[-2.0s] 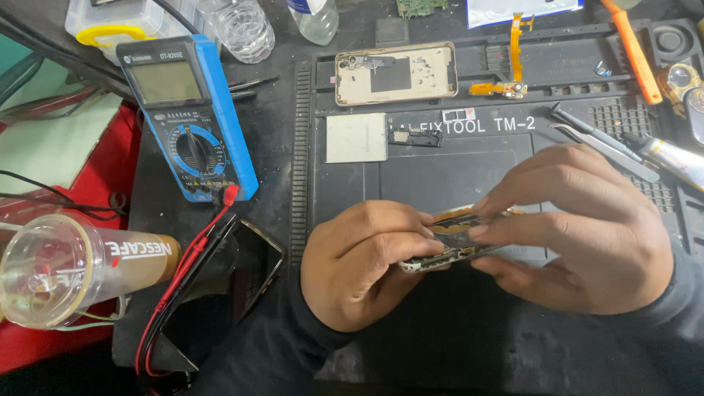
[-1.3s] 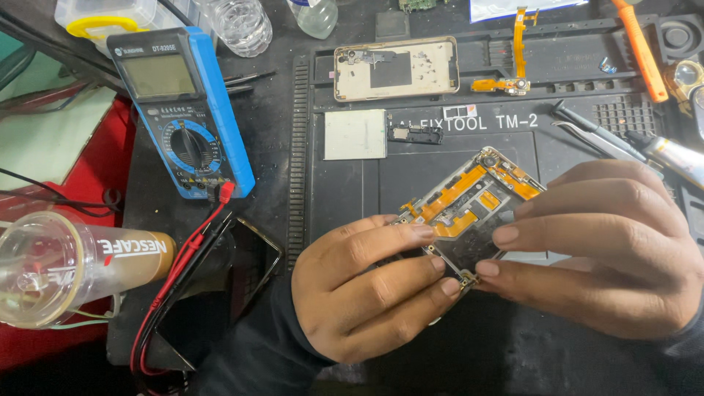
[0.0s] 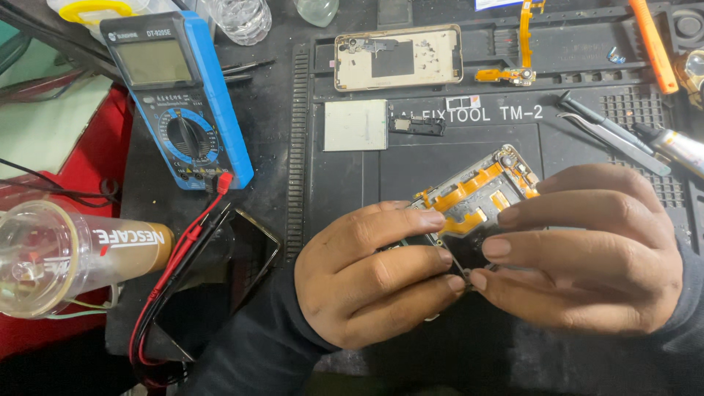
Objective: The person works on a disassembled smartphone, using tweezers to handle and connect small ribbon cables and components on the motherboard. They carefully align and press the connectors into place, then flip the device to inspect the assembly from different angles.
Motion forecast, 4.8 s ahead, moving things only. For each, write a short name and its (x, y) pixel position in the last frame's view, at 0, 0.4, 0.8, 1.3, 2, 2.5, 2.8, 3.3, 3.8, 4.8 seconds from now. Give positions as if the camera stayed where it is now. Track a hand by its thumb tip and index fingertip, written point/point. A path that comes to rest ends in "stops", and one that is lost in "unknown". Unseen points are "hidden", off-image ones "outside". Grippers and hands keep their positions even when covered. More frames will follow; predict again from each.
opened smartphone chassis with orange ribbon cables: (455, 223) (471, 212) (469, 225) (445, 216) (447, 217) (442, 217) (439, 214) (448, 216) (465, 245) (456, 259)
left hand: (452, 284)/(454, 281) (446, 281)/(455, 294) (451, 310)/(391, 182) (437, 287)/(390, 143) (438, 296)/(398, 158) (430, 299)/(392, 163) (417, 291)/(378, 146) (413, 281)/(377, 136) (394, 199)/(433, 134) (443, 238)/(484, 219)
right hand: (486, 247)/(484, 281) (491, 261)/(496, 255) (500, 268)/(501, 257) (442, 280)/(455, 250) (437, 278)/(457, 264) (452, 274)/(455, 264) (443, 288)/(445, 255) (480, 274)/(463, 264) (519, 315)/(484, 244) (483, 259)/(467, 219)

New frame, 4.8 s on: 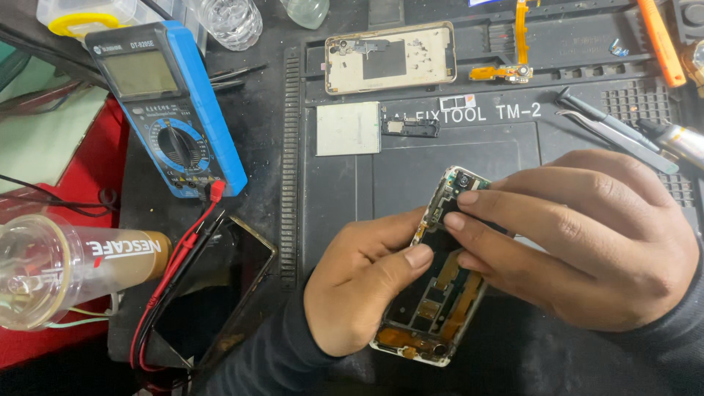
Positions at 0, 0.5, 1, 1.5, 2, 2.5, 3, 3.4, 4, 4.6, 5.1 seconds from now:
opened smartphone chassis with orange ribbon cables: (442, 267) (442, 264) (440, 261) (442, 260) (442, 259) (442, 254) (442, 249) (450, 250) (451, 247) (450, 227) (472, 167)
left hand: (428, 246)/(473, 224) (430, 248)/(470, 243) (428, 246)/(459, 246) (428, 243)/(465, 234) (430, 253)/(471, 226) (414, 236)/(470, 227) (425, 252)/(469, 216) (417, 267)/(467, 205) (418, 269)/(470, 211) (421, 241)/(456, 180) (427, 229)/(383, 163)
right hand: (470, 267)/(453, 225) (463, 240)/(448, 233) (460, 245)/(443, 229) (462, 245)/(444, 225) (444, 229)/(456, 213) (471, 244)/(461, 229) (470, 237)/(447, 213) (456, 231)/(446, 221) (458, 227)/(442, 222) (485, 249)/(458, 210) (523, 199)/(492, 175)

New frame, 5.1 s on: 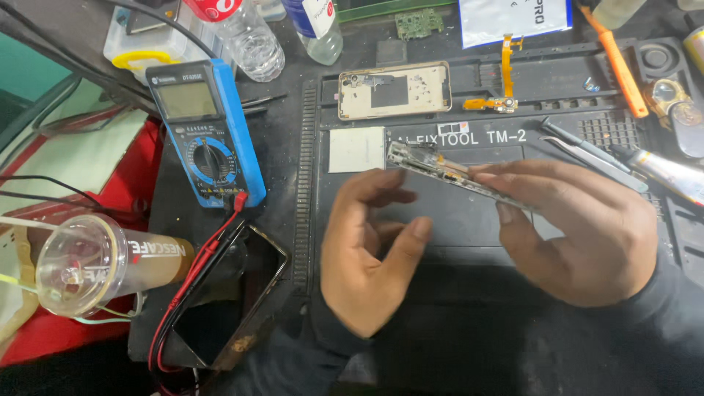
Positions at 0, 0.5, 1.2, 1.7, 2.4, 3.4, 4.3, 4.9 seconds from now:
opened smartphone chassis with orange ribbon cables: (464, 179) (450, 240) (444, 239) (441, 244) (446, 258) (458, 259) (475, 246) (462, 251)
curved metal tweezers: (586, 162) (586, 162) (586, 162) (586, 162) (586, 162) (586, 162) (601, 150) (539, 220)
left hand: (427, 229)/(390, 175) (419, 252)/(417, 220) (419, 246)/(425, 226) (421, 247)/(429, 237) (433, 251)/(424, 261) (427, 273)/(424, 253) (419, 263)/(434, 255) (423, 262)/(435, 254)
right hand: (507, 206)/(481, 186) (489, 236)/(464, 229) (470, 243)/(443, 231) (462, 257)/(451, 227) (458, 263)/(460, 247) (469, 274)/(476, 238) (569, 147)/(576, 138) (517, 223)/(506, 206)

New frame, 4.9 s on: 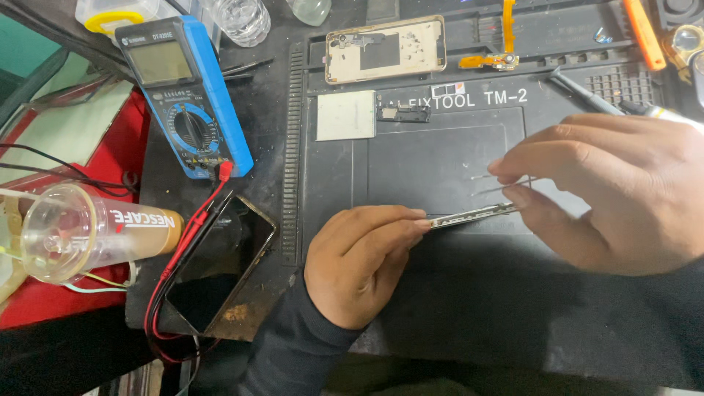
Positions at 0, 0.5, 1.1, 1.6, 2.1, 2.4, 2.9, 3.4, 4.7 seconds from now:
opened smartphone chassis with orange ribbon cables: (453, 219) (444, 223) (437, 224) (438, 224) (440, 223) (442, 230) (444, 236) (443, 235) (450, 235)
curved metal tweezers: (533, 179) (471, 214) (453, 218) (450, 217) (471, 214) (494, 212) (485, 227) (484, 226) (486, 220)
left hand: (412, 232)/(424, 222) (411, 227)/(423, 219) (409, 231)/(418, 219) (406, 231)/(421, 222) (408, 230)/(417, 220) (410, 240)/(422, 234) (408, 248)/(427, 245) stops
right hand: (513, 187)/(501, 168) (478, 228)/(468, 212) (491, 210)/(461, 211) (487, 207)/(460, 215) (490, 212)/(458, 202) (487, 214)/(463, 212) (485, 238)/(469, 228) (482, 240)/(469, 227) (506, 225)/(461, 219)

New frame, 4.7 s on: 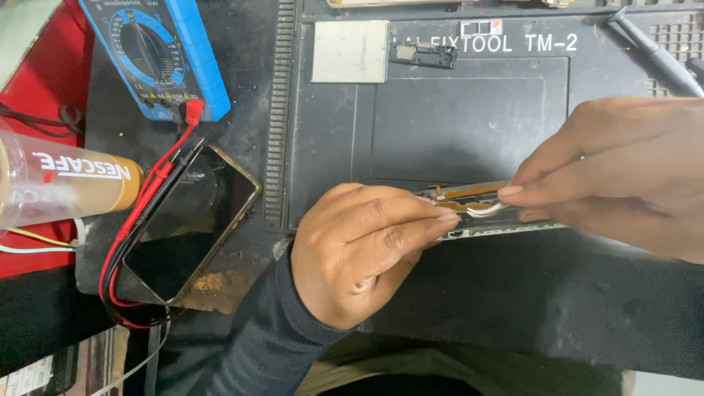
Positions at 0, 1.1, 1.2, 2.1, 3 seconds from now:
opened smartphone chassis with orange ribbon cables: (479, 213) (482, 213) (483, 213) (498, 205) (453, 200)
curved metal tweezers: (528, 199) (518, 198) (520, 197) (640, 96) (611, 113)
tiny gold phone component: hidden hidden hidden (535, 111) (550, 111)
left hand: (425, 225)/(451, 220) (429, 221)/(453, 218) (429, 221)/(452, 218) (423, 220)/(446, 203) (429, 206)/(445, 202)
right hand: (541, 204)/(491, 195) (528, 204)/(501, 202) (527, 198)/(501, 201) (620, 122)/(586, 105) (465, 222)/(475, 201)

